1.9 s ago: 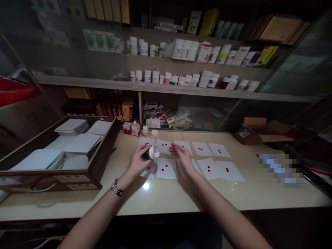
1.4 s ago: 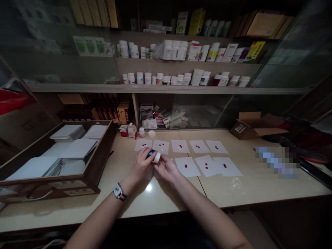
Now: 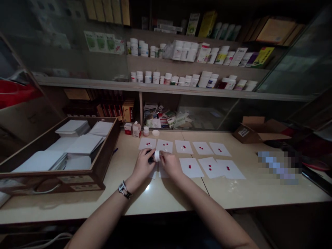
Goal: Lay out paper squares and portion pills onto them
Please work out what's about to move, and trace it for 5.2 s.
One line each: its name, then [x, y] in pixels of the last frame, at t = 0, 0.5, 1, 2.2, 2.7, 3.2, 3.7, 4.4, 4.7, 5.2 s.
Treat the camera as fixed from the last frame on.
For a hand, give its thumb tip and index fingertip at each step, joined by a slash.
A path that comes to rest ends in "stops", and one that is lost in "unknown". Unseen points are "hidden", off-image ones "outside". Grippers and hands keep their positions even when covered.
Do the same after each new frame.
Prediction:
white pill bottle with dark label: [154, 157] [154, 158] [153, 156] [160, 157] [165, 160] [159, 157] stops
left hand: [152, 161]/[156, 150] [155, 162]/[158, 151] [156, 160]/[155, 148] [160, 162]/[163, 151] [161, 164]/[170, 159] [156, 160]/[161, 151] [158, 163]/[163, 153] [158, 164]/[163, 154] [158, 164]/[163, 154] [157, 163]/[161, 152]
right hand: [161, 157]/[158, 157] [163, 159]/[161, 162] [186, 145]/[183, 145] [179, 156]/[174, 155] [169, 159]/[166, 154] [164, 159]/[164, 156] [167, 161]/[166, 158] [164, 163]/[162, 163] [165, 162]/[165, 163] [219, 148]/[216, 148]

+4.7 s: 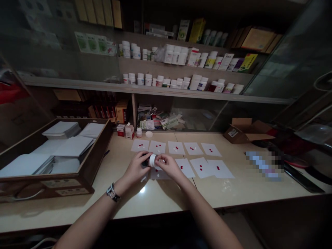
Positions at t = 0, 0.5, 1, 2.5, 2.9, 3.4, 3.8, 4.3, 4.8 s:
white pill bottle with dark label: [150, 160] [150, 160] [149, 159] [150, 159] [150, 158] [149, 159] [149, 159] [149, 160] [141, 153]
left hand: [150, 165]/[154, 155] [149, 164]/[152, 153] [148, 163]/[151, 153] [146, 161]/[154, 156] [146, 162]/[154, 156] [145, 162]/[153, 155] [144, 162]/[153, 155] [146, 164]/[153, 155] [143, 159]/[143, 148]
right hand: [157, 163]/[156, 164] [210, 148]/[207, 149] [210, 149]/[207, 149] [155, 157]/[154, 153] [152, 159]/[153, 155] [151, 162]/[149, 160] [155, 163]/[154, 158] [153, 163]/[150, 162] [153, 154]/[153, 155]

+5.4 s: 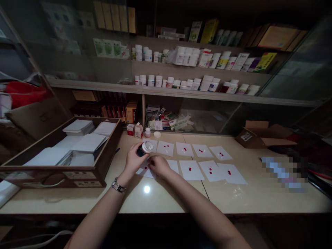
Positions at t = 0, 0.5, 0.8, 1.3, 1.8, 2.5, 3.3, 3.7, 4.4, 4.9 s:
white pill bottle with dark label: [145, 149] [145, 149] [144, 148] [157, 159] [155, 159] [156, 162] [159, 162] [159, 162] [160, 165] [161, 164]
left hand: [147, 153]/[144, 143] [147, 153]/[145, 143] [147, 153]/[144, 143] [153, 162]/[161, 155] [155, 164]/[160, 155] [158, 166]/[162, 156] [158, 166]/[162, 155] [157, 166]/[161, 155] [159, 169]/[164, 160] [160, 169]/[164, 159]
right hand: [151, 164]/[148, 165] [157, 168]/[154, 168] [151, 165]/[149, 165] [165, 159]/[162, 157] [162, 161]/[159, 160] [163, 161]/[160, 161] [168, 165]/[166, 166] [173, 163]/[168, 160] [166, 169]/[163, 170] [166, 167]/[162, 167]

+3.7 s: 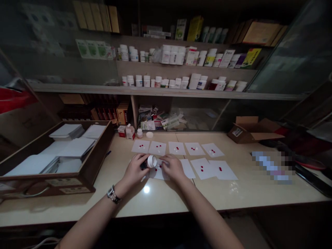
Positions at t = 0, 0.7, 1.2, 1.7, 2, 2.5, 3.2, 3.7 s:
right hand: [164, 162]/[159, 160] [157, 169]/[154, 171] [157, 167]/[153, 168] [159, 165]/[156, 166] [159, 164]/[157, 164] [159, 163]/[158, 164] unknown

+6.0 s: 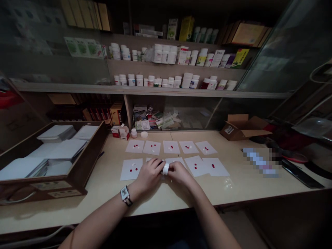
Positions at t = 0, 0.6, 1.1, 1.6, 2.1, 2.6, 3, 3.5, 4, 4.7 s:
right hand: [168, 174]/[167, 178] [194, 158]/[193, 161] [195, 163]/[194, 166] [183, 164]/[181, 165] [168, 175]/[165, 177] [168, 172]/[166, 175] [170, 175]/[169, 179] [170, 171]/[166, 173] [168, 171]/[165, 172] [212, 165]/[210, 165]

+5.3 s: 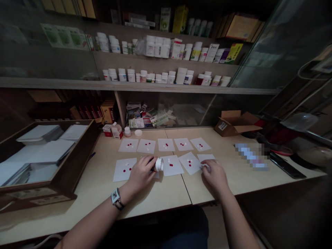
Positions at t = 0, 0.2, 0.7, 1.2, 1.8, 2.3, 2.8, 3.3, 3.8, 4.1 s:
white pill bottle with dark label: [157, 165] [157, 165] [157, 165] [157, 164] [150, 159] [132, 145] [124, 146] [134, 153] [140, 159] [140, 166]
white bottle cap: [138, 132] [138, 132] [138, 132] [138, 132] [138, 132] [138, 132] [141, 136] [146, 140] [141, 151] [142, 155]
left hand: [154, 169]/[159, 159] [154, 170]/[159, 159] [155, 171]/[159, 160] [154, 170]/[159, 159] [152, 163]/[149, 153] [138, 149]/[131, 141] [128, 149]/[122, 143] [138, 158]/[133, 147] [140, 164]/[142, 153] [139, 165]/[144, 156]
right hand: [205, 166]/[201, 164] [195, 176]/[194, 175] [193, 177]/[193, 175] [200, 176]/[198, 175] [154, 161]/[154, 150] [149, 145]/[148, 142] unknown

